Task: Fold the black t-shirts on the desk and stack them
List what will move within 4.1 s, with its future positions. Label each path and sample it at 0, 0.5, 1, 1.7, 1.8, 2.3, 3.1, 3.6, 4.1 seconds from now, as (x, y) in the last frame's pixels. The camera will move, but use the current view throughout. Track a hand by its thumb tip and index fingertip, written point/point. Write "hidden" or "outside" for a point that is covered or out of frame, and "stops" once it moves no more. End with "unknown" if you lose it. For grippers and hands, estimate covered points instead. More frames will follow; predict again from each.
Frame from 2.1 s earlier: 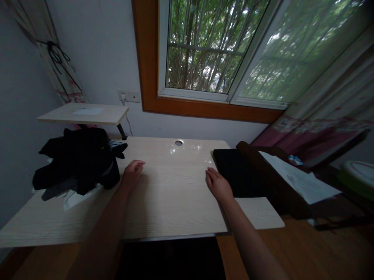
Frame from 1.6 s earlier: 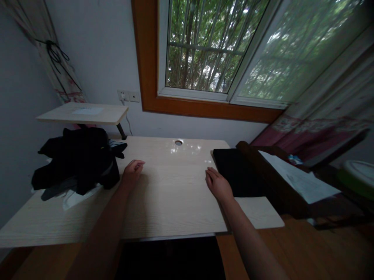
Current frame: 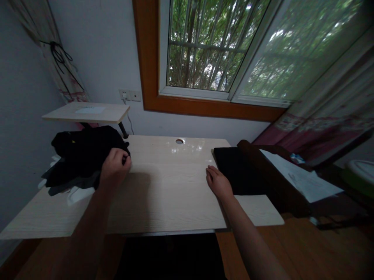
black t-shirt with LIFE print: (88, 154) (150, 181) (156, 185) (165, 180) (166, 180) (169, 180) (166, 181) (153, 183) (148, 187)
left hand: (128, 158)/(128, 157) (176, 185)/(182, 184) (133, 167)/(138, 160) (139, 171)/(146, 163) (142, 170)/(147, 164) (144, 167)/(145, 164) (161, 182)/(165, 169) (157, 173)/(156, 158) (148, 178)/(151, 157)
right hand: (209, 175)/(205, 169) (209, 174)/(205, 169) (186, 192)/(183, 178) (206, 172)/(205, 170) (208, 172)/(206, 169) (212, 171)/(211, 168) (196, 178)/(194, 170) (165, 202)/(159, 184) (174, 176)/(167, 170)

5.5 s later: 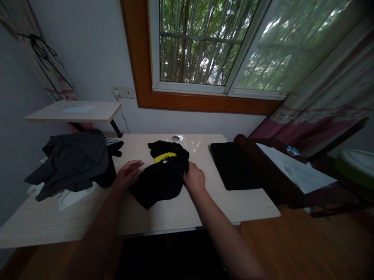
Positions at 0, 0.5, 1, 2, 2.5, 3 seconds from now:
left hand: (139, 169)/(140, 162) (151, 177)/(154, 172) (141, 177)/(149, 169) (138, 168)/(141, 166) (149, 179)/(150, 173) (155, 188)/(158, 175)
right hand: (187, 171)/(188, 168) (176, 175)/(178, 174) (179, 176)/(173, 174) (181, 172)/(179, 165) (184, 170)/(182, 165) (194, 166)/(195, 164)

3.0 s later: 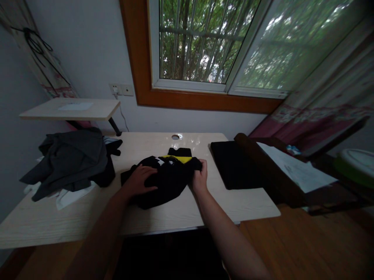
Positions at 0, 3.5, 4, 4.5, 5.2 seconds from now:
black t-shirt with LIFE print: (164, 177) (157, 171) (160, 173) (167, 176) (172, 177)
right hand: (195, 165)/(195, 163) (167, 178)/(164, 169) (179, 167)/(177, 168) unknown

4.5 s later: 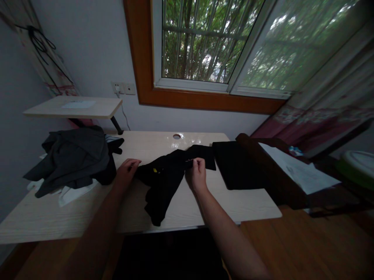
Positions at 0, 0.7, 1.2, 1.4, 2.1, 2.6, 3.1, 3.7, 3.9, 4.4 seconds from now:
black t-shirt with LIFE print: (168, 175) (174, 176) (170, 172) (171, 170) (171, 171) (171, 173) (175, 180) (174, 182) stops
left hand: (139, 163)/(141, 163) (145, 172)/(145, 171) (123, 161)/(123, 160) (126, 161)/(126, 159) (159, 179)/(169, 168) (146, 171)/(151, 167) (147, 181)/(151, 180) (151, 172)/(154, 169) (155, 177)/(158, 174) (155, 177)/(155, 179)

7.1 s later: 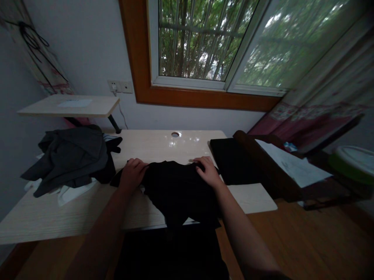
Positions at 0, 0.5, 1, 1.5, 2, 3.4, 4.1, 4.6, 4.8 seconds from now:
black t-shirt with LIFE print: (176, 190) (177, 190) (177, 191) (178, 191) (177, 192) (175, 186) (176, 182) stops
left hand: (148, 167)/(148, 166) (144, 167)/(146, 167) (154, 175)/(154, 173) (153, 176)/(158, 164) (151, 172)/(154, 164) (129, 159)/(128, 157) (151, 170)/(154, 161) (153, 173)/(157, 172) (152, 170)/(154, 168)
right hand: (198, 167)/(193, 162) (202, 165)/(200, 161) (206, 165)/(207, 158) (202, 162)/(201, 161) (200, 162)/(202, 169) (197, 168)/(195, 164) (203, 160)/(201, 153) (194, 166)/(190, 165) (195, 164)/(191, 165)

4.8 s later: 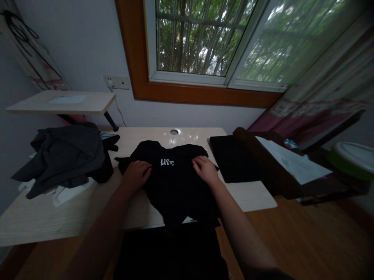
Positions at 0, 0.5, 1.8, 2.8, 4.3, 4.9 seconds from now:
black t-shirt with LIFE print: (174, 179) (174, 178) (171, 175) (164, 161) (161, 167) (164, 168)
left hand: (151, 169)/(153, 167) (148, 166)/(148, 160) (143, 163)/(144, 160) (146, 157)/(147, 153) (137, 173)/(137, 176) unknown
right hand: (194, 162)/(191, 163) (191, 163)/(190, 156) (195, 174)/(193, 167) (184, 155)/(182, 149) (200, 174)/(198, 170) (212, 161)/(213, 158)

